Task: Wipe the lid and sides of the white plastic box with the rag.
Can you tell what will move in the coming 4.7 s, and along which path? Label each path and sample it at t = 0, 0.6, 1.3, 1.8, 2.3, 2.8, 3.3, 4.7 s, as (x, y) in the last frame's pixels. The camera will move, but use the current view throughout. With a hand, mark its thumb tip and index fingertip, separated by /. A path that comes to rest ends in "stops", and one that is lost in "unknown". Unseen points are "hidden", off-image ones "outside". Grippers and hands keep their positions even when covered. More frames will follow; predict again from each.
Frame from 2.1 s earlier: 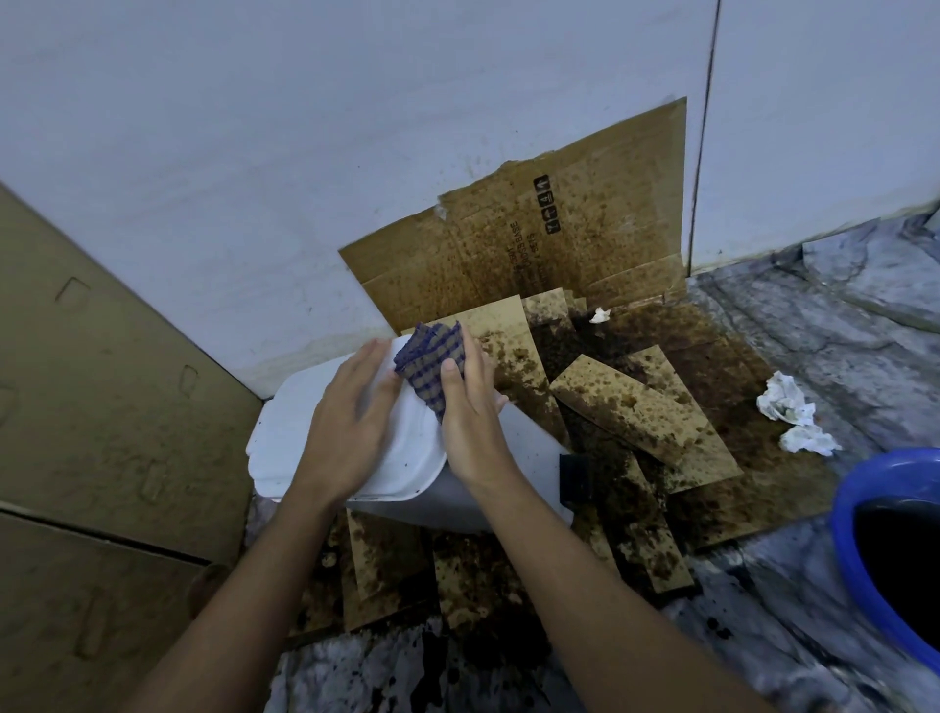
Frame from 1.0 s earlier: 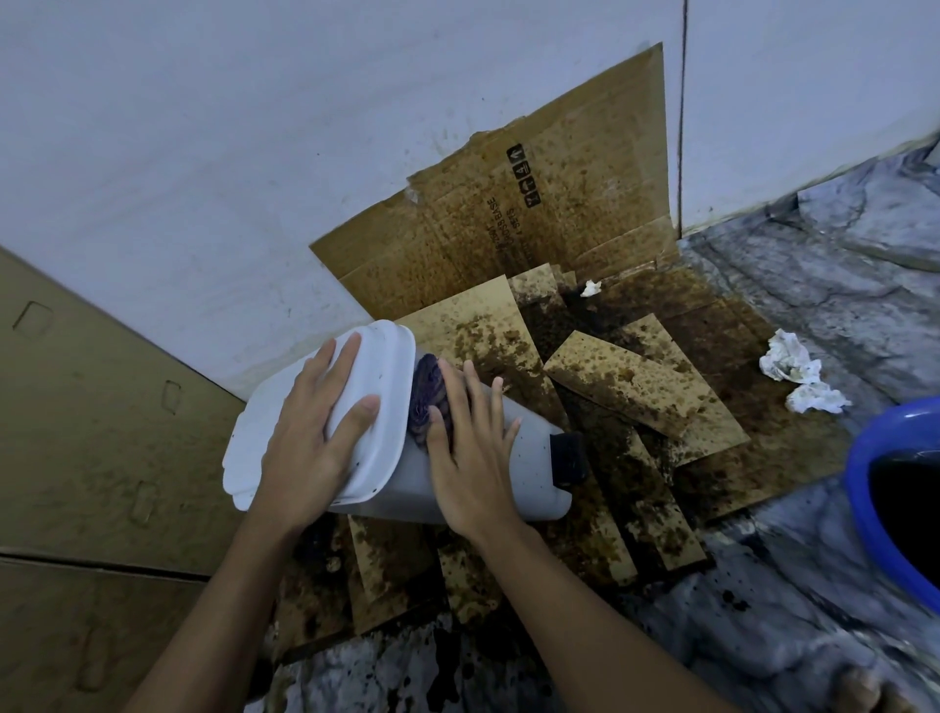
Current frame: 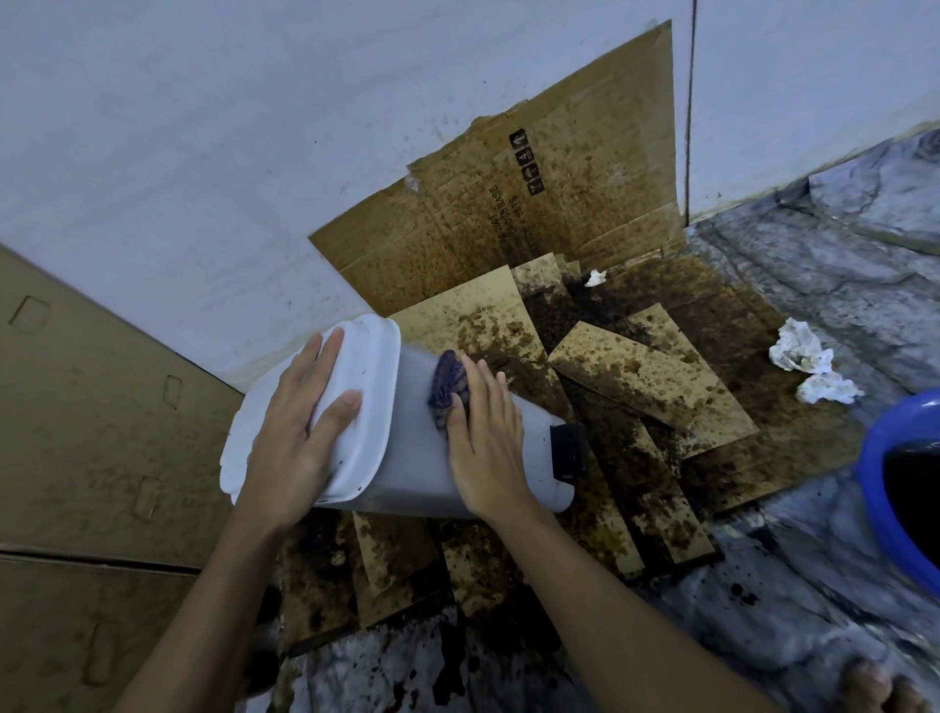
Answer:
purple checkered rag: (451, 387) (457, 395) (501, 397) (482, 428) (511, 449) (420, 418) (449, 413) (457, 354)
left hand: (350, 391)/(337, 332) (339, 394)/(327, 335) (339, 391)/(327, 337) (338, 383)/(328, 331) (348, 379)/(338, 325) (354, 379)/(344, 325) (361, 379)/(350, 324) (378, 366)/(373, 325)
right hand: (458, 397)/(463, 355) (465, 398)/(471, 360) (509, 402)/(508, 377) (493, 440)/(500, 399) (519, 463)/(531, 421) (429, 435)/(445, 380) (454, 416)/(464, 389) (463, 354)/(473, 303)

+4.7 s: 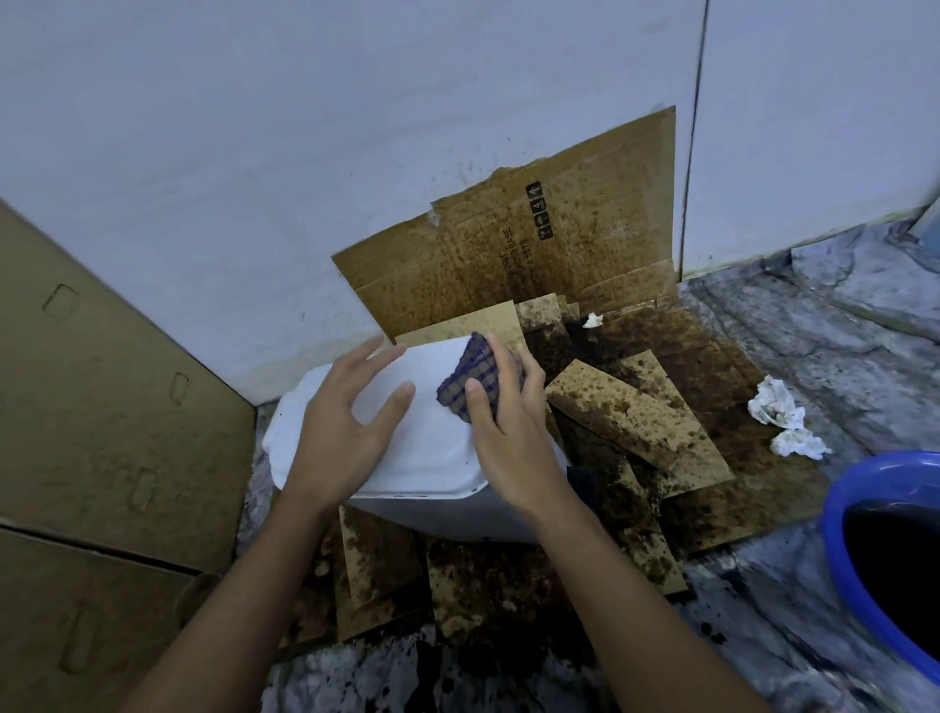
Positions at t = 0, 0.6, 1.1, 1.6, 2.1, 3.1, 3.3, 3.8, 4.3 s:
white plastic pedal bin: (423, 441) (439, 443) (453, 446) (453, 451) (452, 469) (448, 478) (444, 479) (441, 488) (466, 479)
purple checkered rag: (472, 378) (529, 389) (551, 417) (559, 370) (527, 327) (495, 410) (483, 438) (481, 410) (492, 399)
left hand: (403, 381)/(400, 345) (368, 419)/(359, 379) (381, 418)/(366, 371) (365, 458)/(349, 414) (427, 556)/(365, 489) (412, 444)/(406, 396) (415, 447)/(413, 395) (412, 461)/(385, 405) (433, 470)/(391, 426)
right hand: (478, 378)/(489, 334) (527, 391)/(540, 346) (542, 418)/(572, 371) (556, 370)/(567, 330) (528, 326)/(513, 306) (482, 419)/(502, 368) (466, 444)/(495, 390) (470, 421)/(476, 369) (484, 408)/(474, 362)

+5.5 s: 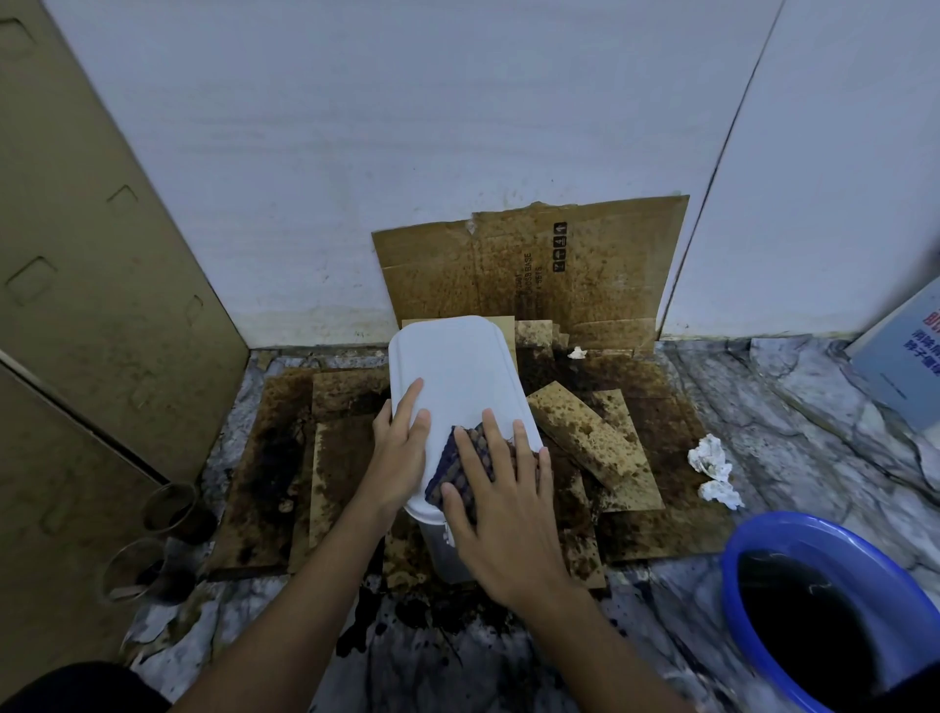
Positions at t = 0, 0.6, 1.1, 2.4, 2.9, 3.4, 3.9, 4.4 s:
white plastic pedal bin: (460, 441) (459, 445) (458, 444) (432, 426) (434, 438) (450, 440) (454, 441) (441, 429)
purple checkered rag: (466, 468) (487, 423) (480, 469) (483, 376) (486, 385) (528, 394) (567, 444) (560, 436)
left hand: (421, 402)/(422, 375) (426, 403)/(422, 377) (435, 406)/(425, 379) (435, 423)/(381, 383) (455, 462)/(396, 411) (515, 451)/(488, 391) (545, 452)/(533, 399) (498, 406)/(492, 367)
right hand: (450, 483)/(464, 425) (474, 434)/(490, 387) (466, 487)/(493, 429) (467, 390)/(467, 348) (475, 390)/(467, 360) (531, 380)/(527, 358) (574, 424)/(572, 388) (563, 403)/(558, 371)

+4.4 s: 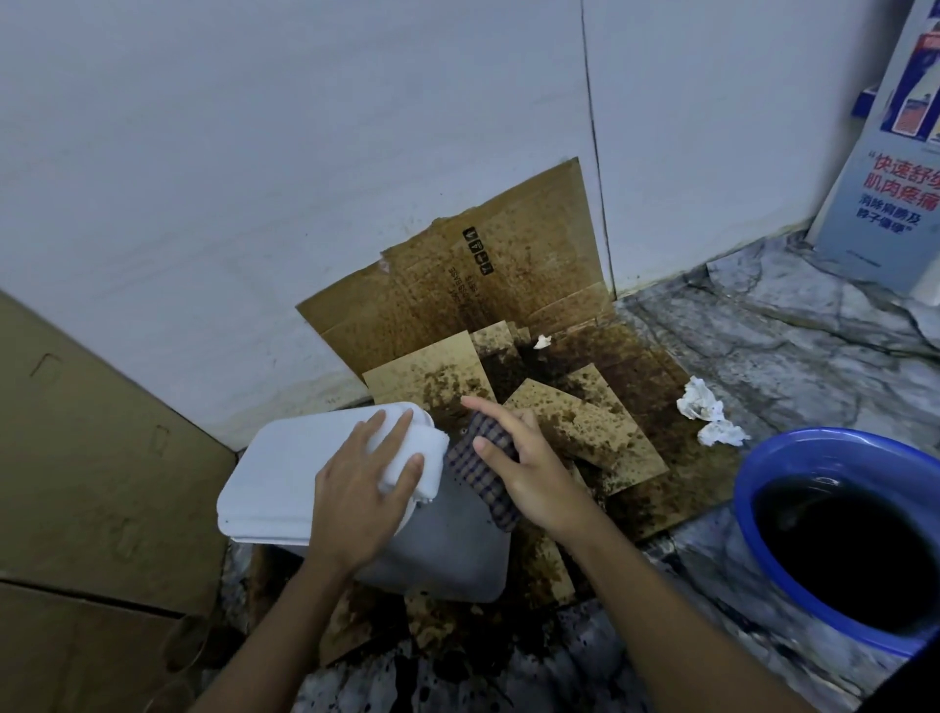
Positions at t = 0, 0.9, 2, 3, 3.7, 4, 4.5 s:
white plastic pedal bin: (367, 497) (340, 476) (336, 474) (334, 476) stops
purple checkered rag: (483, 463) (382, 432) (421, 474) (375, 418) (462, 497) (465, 519) (441, 513)
left hand: (415, 454)/(408, 412) (326, 416)/(331, 383) (323, 412)/(324, 379) stops
right hand: (473, 430)/(462, 397) (370, 441)/(383, 402) (410, 475)/(429, 448) (365, 418)/(374, 394) (455, 488)/(468, 479) (458, 514)/(476, 501) (429, 510)/(450, 494)

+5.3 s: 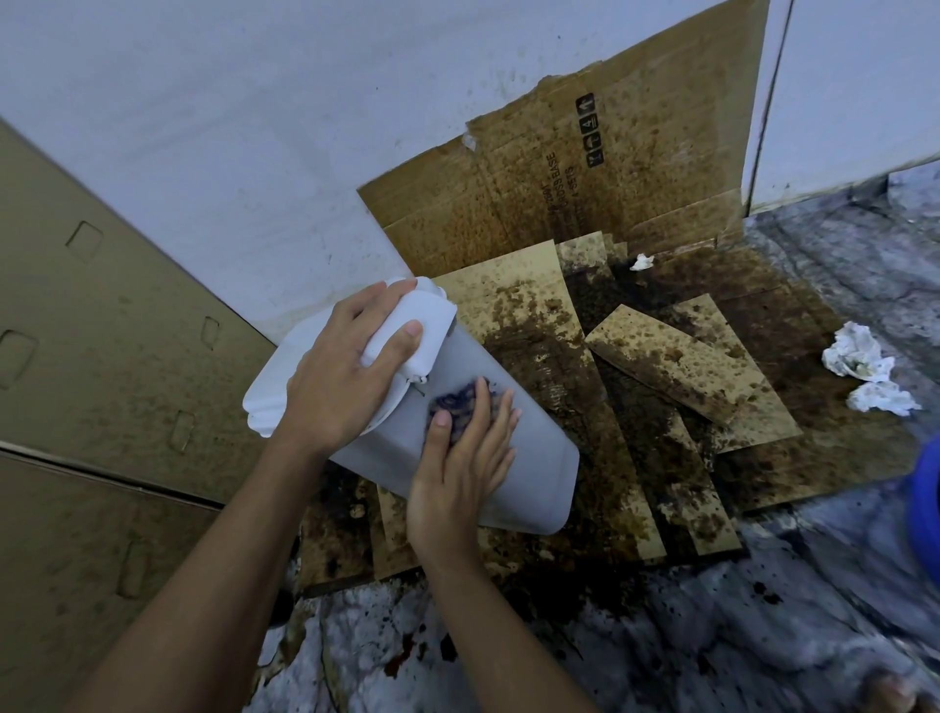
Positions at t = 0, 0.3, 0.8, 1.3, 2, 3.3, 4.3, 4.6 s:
white plastic pedal bin: (411, 407) (414, 405) (417, 407) (418, 403) (418, 405) (428, 420) (436, 438) (442, 435)
purple checkered rag: (461, 407) (518, 449) (561, 473) (554, 416) (478, 347) (509, 348) (572, 384) (588, 353)
left hand: (405, 318)/(410, 278) (404, 317)/(409, 278) (411, 320)/(416, 281) (410, 318)/(415, 279) (421, 321)/(424, 279) (364, 333)/(347, 299) (361, 390)/(339, 341) (357, 407)/(335, 360)
right hand: (448, 418)/(479, 382) (512, 451)/(533, 426) (556, 462)/(575, 451) (554, 404)/(553, 400) (468, 345)/(476, 327) (496, 346)/(504, 309) (549, 376)/(553, 347) (565, 346)/(561, 319)

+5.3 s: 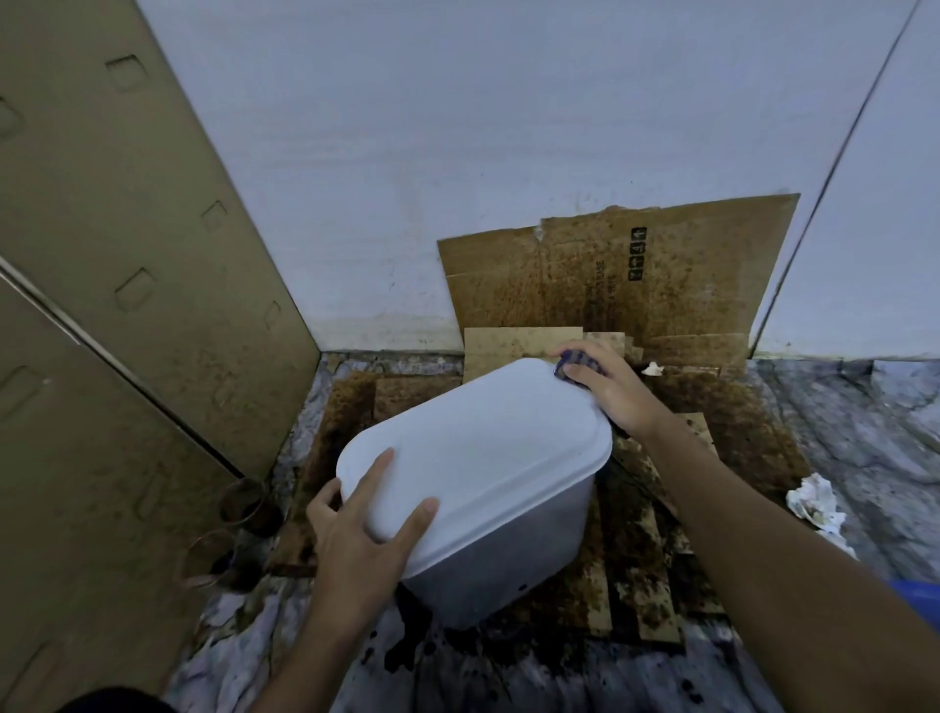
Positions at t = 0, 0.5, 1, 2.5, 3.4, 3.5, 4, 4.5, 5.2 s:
white plastic pedal bin: (477, 482) (482, 495) (465, 513) (527, 503) (488, 487) (484, 487) (482, 484) (469, 483) (472, 482)
purple checkered rag: (579, 366) (595, 382) (581, 460) (571, 372) (509, 386) (505, 378) (498, 359) (491, 457) (500, 448)
left hand: (435, 511)/(400, 454) (436, 519)/(413, 461) (474, 446)/(471, 397) (516, 462)/(466, 396) (475, 443)/(453, 396) (472, 444)/(450, 397) (466, 440)/(447, 395) (450, 432)/(438, 395) (458, 434)/(445, 395)
right hand: (561, 364)/(549, 358) (578, 385)/(572, 373) (578, 448)/(584, 421) (561, 375)/(556, 347) (502, 387)/(535, 353) (499, 377)/(530, 345) (494, 357)/(509, 325) (489, 460)/(510, 409) (504, 446)/(526, 402)

